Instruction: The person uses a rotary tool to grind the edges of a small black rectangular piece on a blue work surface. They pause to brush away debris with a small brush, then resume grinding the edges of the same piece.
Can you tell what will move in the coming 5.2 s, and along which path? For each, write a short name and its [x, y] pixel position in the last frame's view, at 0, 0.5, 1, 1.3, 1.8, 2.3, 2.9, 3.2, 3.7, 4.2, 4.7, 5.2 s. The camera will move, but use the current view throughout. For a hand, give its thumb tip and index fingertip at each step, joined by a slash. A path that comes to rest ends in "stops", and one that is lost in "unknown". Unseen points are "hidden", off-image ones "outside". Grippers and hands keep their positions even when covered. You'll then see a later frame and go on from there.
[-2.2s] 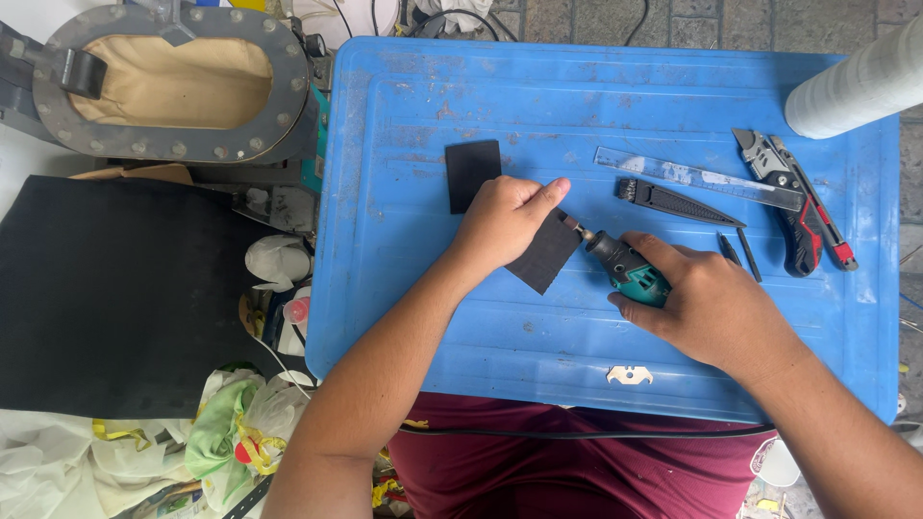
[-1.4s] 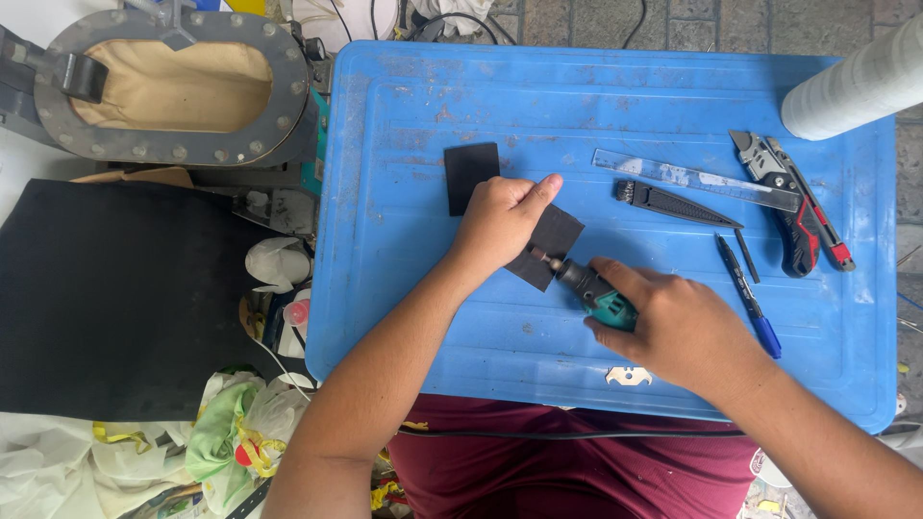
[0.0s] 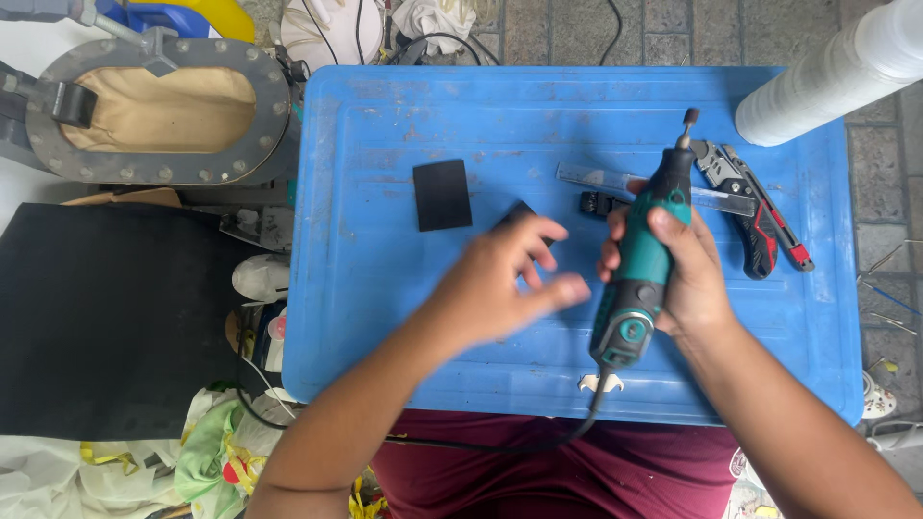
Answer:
teal rotary tool: [645, 257] [634, 251] [634, 249] [637, 249] [636, 254] [626, 248] [539, 201] [506, 183] [406, 200] [402, 136] [404, 122] [404, 122]
black rectangular piece: [519, 219] [519, 219] [519, 219] [551, 221] [531, 226] [547, 262] [607, 297] [583, 295] [521, 298] [533, 292] [540, 283] [549, 289]
left hand: [578, 296]/[559, 236] [598, 357]/[583, 283] [558, 277]/[533, 197] [564, 258]/[536, 214] [525, 265]/[525, 180] [552, 237]/[541, 212] [523, 258]/[509, 196] [489, 237]/[476, 178] [413, 244]/[372, 181] [418, 195]/[366, 125] [350, 179]/[293, 133] outside
right hand: [661, 214]/[633, 186] [666, 212]/[629, 183] [664, 205]/[627, 181] [661, 203]/[628, 176] [653, 211]/[623, 185] [660, 211]/[617, 183] [609, 279]/[616, 236] [586, 304]/[595, 249] [535, 305]/[544, 258] [540, 322]/[542, 260] [550, 310]/[548, 250] [558, 325]/[559, 257]

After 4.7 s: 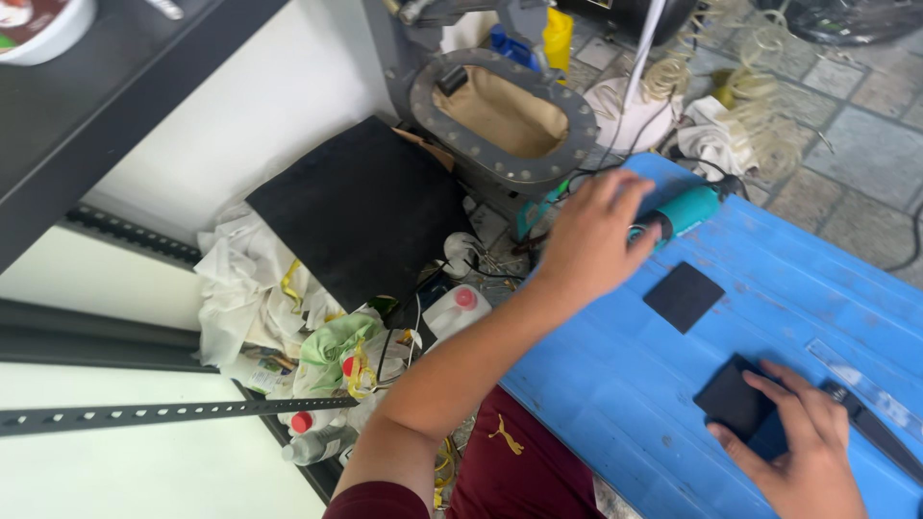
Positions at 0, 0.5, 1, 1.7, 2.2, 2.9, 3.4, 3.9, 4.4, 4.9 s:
black rectangular piece: [736, 398] [730, 412] [741, 372] [764, 381] [765, 379] [765, 349] [832, 381] [839, 374] [826, 395] [826, 392]
wooden brush with orange bristles: hidden hidden [826, 379] [831, 367] [871, 329] [875, 437] [895, 439] [903, 441] [889, 447] [880, 436]
left hand: [648, 220]/[640, 168] outside [797, 431]/[823, 412] [735, 415]/[770, 317] [734, 413]/[765, 297] [764, 350]/[769, 326] [806, 338]/[823, 345] [805, 334]/[825, 347] [793, 347]/[823, 361] [793, 362]/[815, 366]
right hand: [716, 431]/[751, 378] [715, 450]/[755, 392] [778, 416]/[793, 383] [831, 361]/[838, 346] [844, 334]/[858, 333] [871, 413]/[848, 391] [911, 410]/[878, 391] [889, 412]/[894, 399] [890, 422]/[877, 409] [893, 405]/[874, 398]

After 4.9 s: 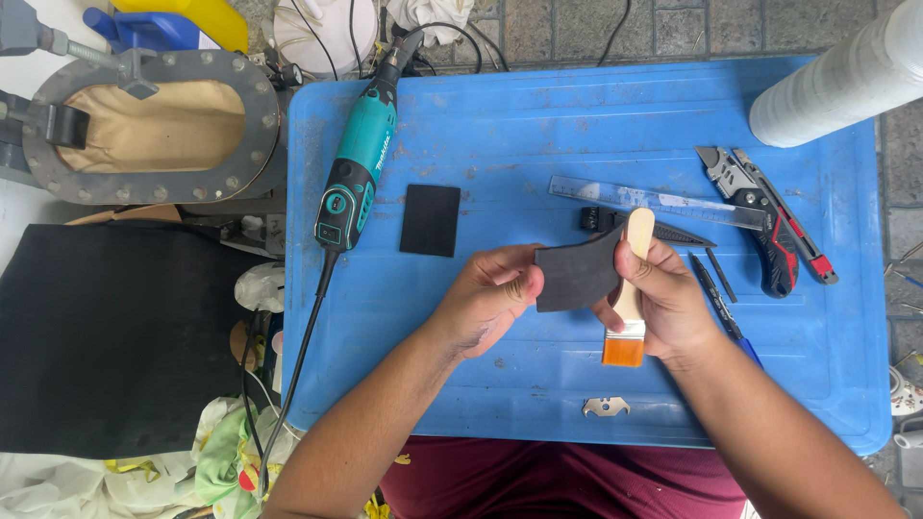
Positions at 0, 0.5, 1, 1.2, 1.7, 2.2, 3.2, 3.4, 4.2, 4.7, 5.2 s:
black rectangular piece: [577, 274] [574, 246] [575, 270] [574, 277] [576, 287] [569, 266] [556, 243] [551, 249] [556, 264] [512, 269] [524, 265]
black rectangular piece: [430, 219] [430, 219] [430, 219] [430, 219] [430, 219] [430, 219] [430, 219] [430, 219] [430, 219] [430, 219] [462, 227]
left hand: [530, 274]/[555, 257] [533, 246]/[544, 231] [547, 275]/[559, 257] [540, 273]/[558, 256] [538, 274]/[561, 260] [535, 255]/[557, 243] [566, 289]/[541, 205] [561, 288]/[540, 211] [560, 303]/[553, 228] [513, 305]/[523, 221] [482, 270]/[453, 169]
right hand: [628, 252]/[612, 254] [612, 255]/[610, 235] [609, 267]/[616, 254] [615, 272]/[613, 263] [617, 277]/[613, 286] [602, 256]/[601, 263] [600, 253]/[590, 246] [597, 262]/[585, 252] [595, 279]/[588, 270] [593, 255]/[583, 232] [587, 265]/[572, 240]

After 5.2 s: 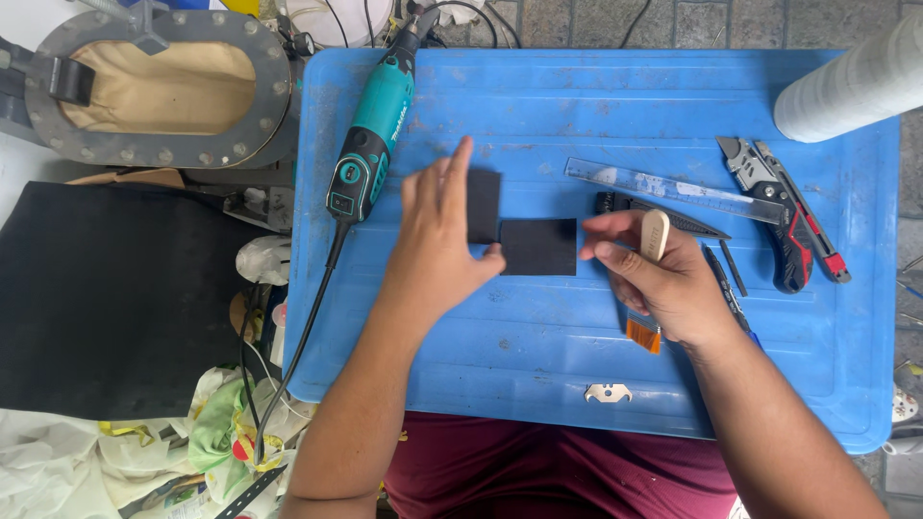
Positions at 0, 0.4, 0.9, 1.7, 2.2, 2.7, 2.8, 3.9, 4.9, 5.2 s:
teal rotary tool: [374, 123] [374, 123] [374, 123] [374, 123] [374, 123] [374, 123] [374, 123] [374, 123] [385, 123] [612, 234]
black rectangular piece: [479, 206] [591, 222] [625, 284] [631, 293] [630, 284] [611, 267] [606, 255] [578, 249] [566, 238] [566, 238]
wooden brush with orange bristles: [648, 283] [669, 274] [809, 288] [751, 256] [690, 298] [723, 303] [688, 269] stops
left hand: [496, 252]/[474, 145] [583, 296]/[580, 183] [616, 342]/[612, 252] [617, 344]/[604, 241] [618, 342]/[608, 244] [582, 313]/[604, 235] [577, 306]/[595, 225] [541, 237]/[564, 225] [412, 147]/[359, 116] [613, 293]/[575, 233]
right hand: [604, 251]/[591, 225] [635, 231]/[623, 221] [775, 294]/[753, 267] [688, 260]/[695, 244] [676, 290]/[681, 269] [695, 303]/[732, 239] [686, 296]/[726, 232] [617, 252]/[601, 237] [604, 249]/[605, 236] [651, 247]/[608, 197]

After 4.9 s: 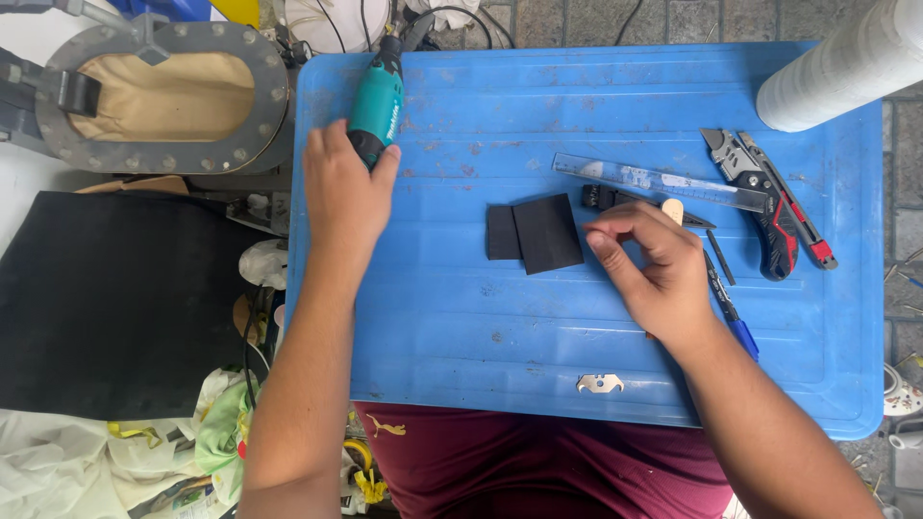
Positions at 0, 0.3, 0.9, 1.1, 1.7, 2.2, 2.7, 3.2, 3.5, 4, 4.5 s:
teal rotary tool: [372, 123] [591, 220] [683, 226] [710, 227] [701, 281] [643, 295] [630, 305] [635, 298] [631, 299] [650, 294] [672, 276]
left hand: [401, 146]/[348, 118] [598, 280]/[560, 223] [639, 331]/[624, 264] [626, 329]/[597, 255] [550, 188]/[546, 189] [562, 198]/[552, 209] [556, 189]/[544, 207] [553, 185]/[541, 208] [551, 185]/[540, 210] [550, 185]/[539, 211] [557, 195]/[543, 214]
right hand: [589, 238]/[590, 226] [632, 233]/[591, 187] [725, 188]/[665, 168] [727, 207]/[690, 178] [669, 324]/[674, 241] [627, 325]/[631, 246] [622, 337]/[618, 260] [623, 339]/[619, 258] [620, 341]/[616, 260] [635, 333]/[638, 250] [652, 308]/[667, 229]

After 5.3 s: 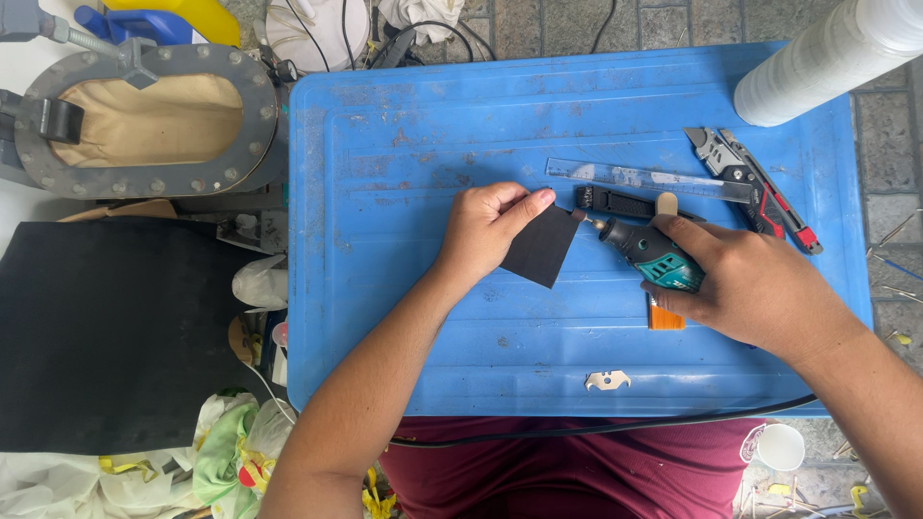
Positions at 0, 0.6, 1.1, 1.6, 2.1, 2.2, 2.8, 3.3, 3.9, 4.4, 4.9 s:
teal rotary tool: [666, 264] [663, 278] [651, 289] [664, 269] [641, 324] [655, 288] [656, 263] [632, 327] [642, 296] [658, 263] [650, 266]
right hand: [648, 299]/[657, 220] [645, 316]/[651, 233] [639, 329]/[639, 247] [645, 316]/[652, 234] [631, 355]/[622, 274] [637, 331]/[638, 248] [636, 302]/[645, 224] [622, 356]/[612, 277] [628, 337]/[627, 255] [640, 303]/[649, 223] [634, 307]/[640, 227]

